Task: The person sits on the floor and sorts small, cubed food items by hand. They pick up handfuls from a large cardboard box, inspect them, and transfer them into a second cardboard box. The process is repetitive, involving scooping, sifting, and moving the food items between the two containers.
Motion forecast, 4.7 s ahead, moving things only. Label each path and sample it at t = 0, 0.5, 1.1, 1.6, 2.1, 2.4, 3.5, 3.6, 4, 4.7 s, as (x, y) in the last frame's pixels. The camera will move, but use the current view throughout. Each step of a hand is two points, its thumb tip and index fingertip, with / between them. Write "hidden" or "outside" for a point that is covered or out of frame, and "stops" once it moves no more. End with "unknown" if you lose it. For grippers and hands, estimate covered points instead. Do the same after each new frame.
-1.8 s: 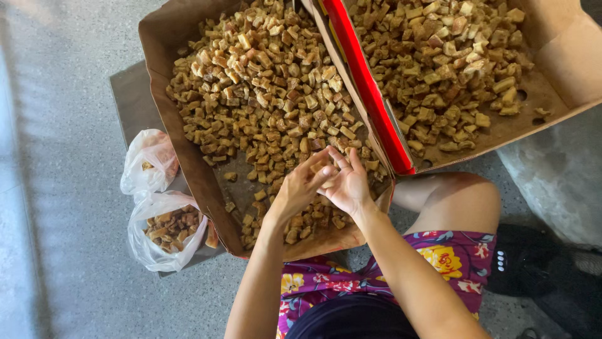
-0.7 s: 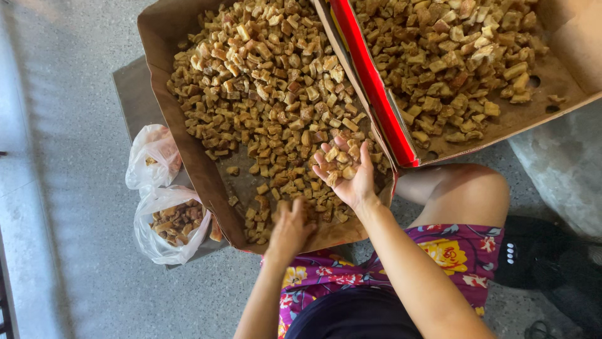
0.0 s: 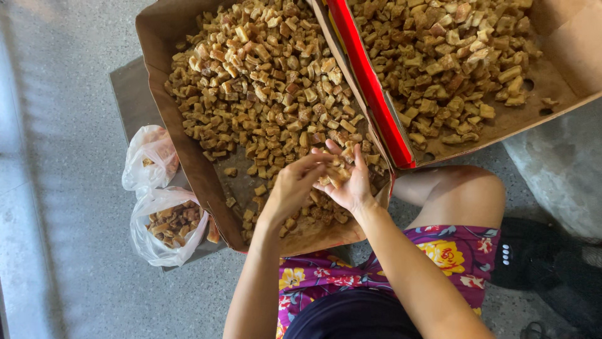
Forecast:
handful of golden food cubes: (339, 167) (338, 168) (334, 170) (374, 137) outside hidden hidden hidden hidden hidden
left hand: (321, 167)/(329, 157) (319, 161)/(321, 137) (294, 156)/(296, 140) (260, 211)/(237, 192) (291, 228)/(261, 198) (310, 224)/(284, 188) (273, 155)/(250, 140) (283, 161)/(268, 143) (260, 216)/(251, 188) (266, 230)/(257, 198)
right hand: (359, 146)/(328, 143) (359, 145)/(329, 144) (355, 146)/(326, 147) (389, 104)/(375, 113) outside (387, 66)/(383, 55) (295, 155)/(299, 119) (300, 183)/(288, 151) (341, 183)/(324, 148) (374, 180)/(348, 149)

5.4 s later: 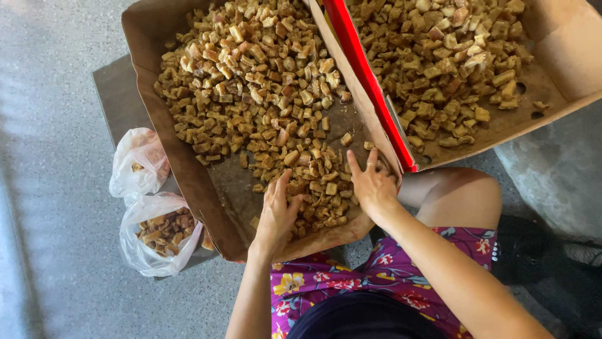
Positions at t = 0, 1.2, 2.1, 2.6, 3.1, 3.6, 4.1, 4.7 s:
handful of golden food cubes: hidden hidden (324, 155) (334, 166) (329, 165) (324, 168) (326, 167) (336, 163)
left hand: (300, 195)/(288, 169) (313, 190)/(283, 153) (316, 160)/(316, 140) (282, 221)/(254, 196) (300, 192)/(287, 173) (309, 168)/(322, 149) (295, 159)/(303, 138) (289, 179)/(286, 165)
right hand: (370, 186)/(347, 151) (334, 174)/(315, 154) (342, 144)/(322, 143) (346, 144)/(334, 143) (354, 143)/(328, 137) (348, 145)/(320, 141) (348, 145)/(326, 141) (356, 143)/(334, 132)

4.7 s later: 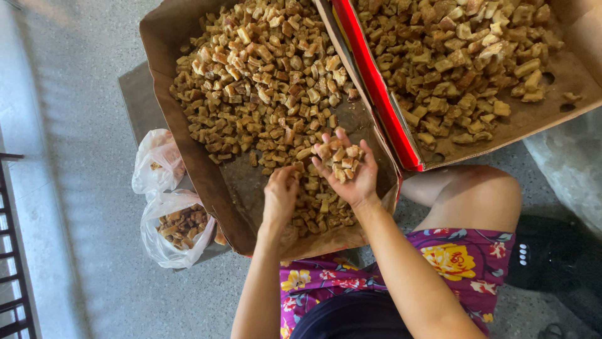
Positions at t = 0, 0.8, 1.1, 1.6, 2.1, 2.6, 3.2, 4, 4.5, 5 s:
handful of golden food cubes: (342, 160) (337, 166) (337, 162) (332, 163) (334, 165) (339, 159) outside hidden hidden hidden
left hand: (296, 177)/(294, 163) (322, 146)/(320, 136) (321, 153)/(318, 133) (300, 161)/(298, 151) (316, 166)/(315, 151) (337, 196)/(318, 161) (339, 197)/(320, 166) (308, 199)/(306, 186) (304, 147)/(310, 142) (313, 151)/(295, 128)
right hand: (363, 140)/(340, 129) (360, 144)/(329, 142) (355, 144)/(332, 139) (349, 146)/(334, 141) (350, 145)/(330, 142) (358, 134)/(338, 134) outside (353, 146)/(344, 141) (349, 143)/(324, 145) (361, 144)/(341, 145)

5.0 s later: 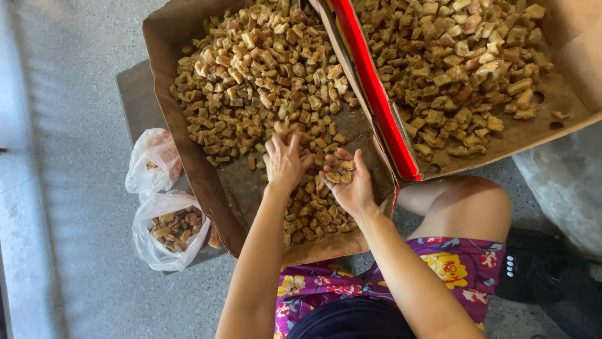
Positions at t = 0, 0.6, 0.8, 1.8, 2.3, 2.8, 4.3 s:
left hand: (312, 157)/(295, 133) (304, 157)/(305, 152) (336, 161)/(347, 169) (301, 145)/(306, 137) (303, 194)/(292, 180) (290, 193)/(289, 181) (254, 203)/(259, 191)
right hand: (359, 152)/(341, 153) (356, 151)/(326, 151) (356, 153)/(325, 153) (349, 157)/(332, 147) (361, 153)/(345, 148) stops

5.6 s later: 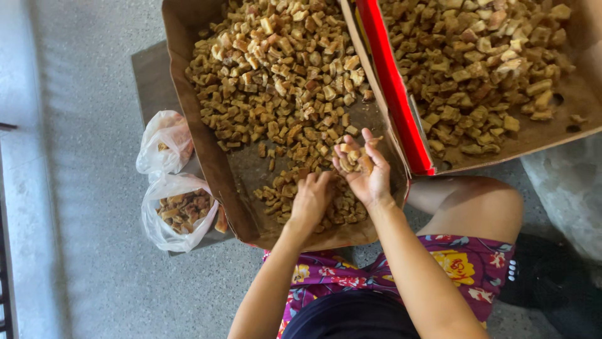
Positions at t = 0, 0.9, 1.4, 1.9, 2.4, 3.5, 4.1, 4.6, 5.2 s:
handful of golden food cubes: (355, 158) (344, 169) (344, 165) (349, 166) (345, 164) hidden hidden hidden hidden
handful of golden food cubes: hidden hidden hidden hidden hidden hidden hidden (343, 162) (355, 165)
left hand: (331, 191)/(329, 173) (338, 159)/(333, 141) (315, 154)/(307, 133) (343, 165)/(347, 142) (306, 172)/(296, 149) (328, 188)/(324, 169) (313, 163)/(313, 157) (303, 183)/(286, 163) (319, 209)/(307, 186)
right hand: (371, 143)/(364, 129) (358, 147)/(337, 143) (360, 145)/(345, 137) (363, 146)/(343, 139) (366, 143)/(344, 139) outside (359, 144)/(348, 144) (365, 145)/(345, 144) (372, 143)/(355, 142)

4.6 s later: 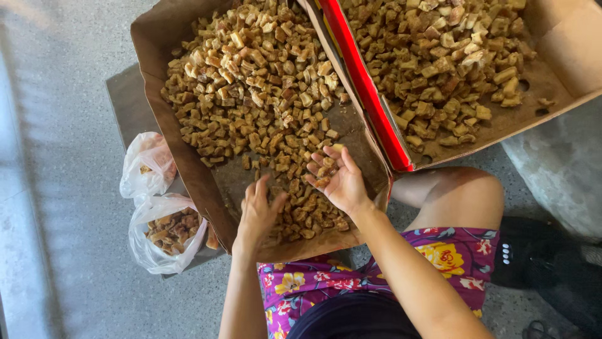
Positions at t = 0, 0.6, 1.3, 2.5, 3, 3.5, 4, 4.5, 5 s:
handful of golden food cubes: (326, 168) (339, 170) (331, 175) (331, 169) (330, 170) (326, 172) (402, 96) (491, 0) hidden
left hand: (289, 192)/(270, 173) (308, 215)/(294, 194) (317, 178)/(319, 163) (285, 193)/(279, 175) (312, 181)/(313, 169) (280, 177)/(281, 166) (278, 190)/(277, 181) (280, 189)/(280, 179) (300, 165)/(295, 148)
right hand: (346, 149)/(327, 150) (353, 146)/(337, 147) (352, 150)/(326, 147) (356, 148)/(331, 146) (355, 147)/(324, 146) (347, 152)/(324, 149) (425, 57)/(398, 70) outside (338, 186)/(336, 158)

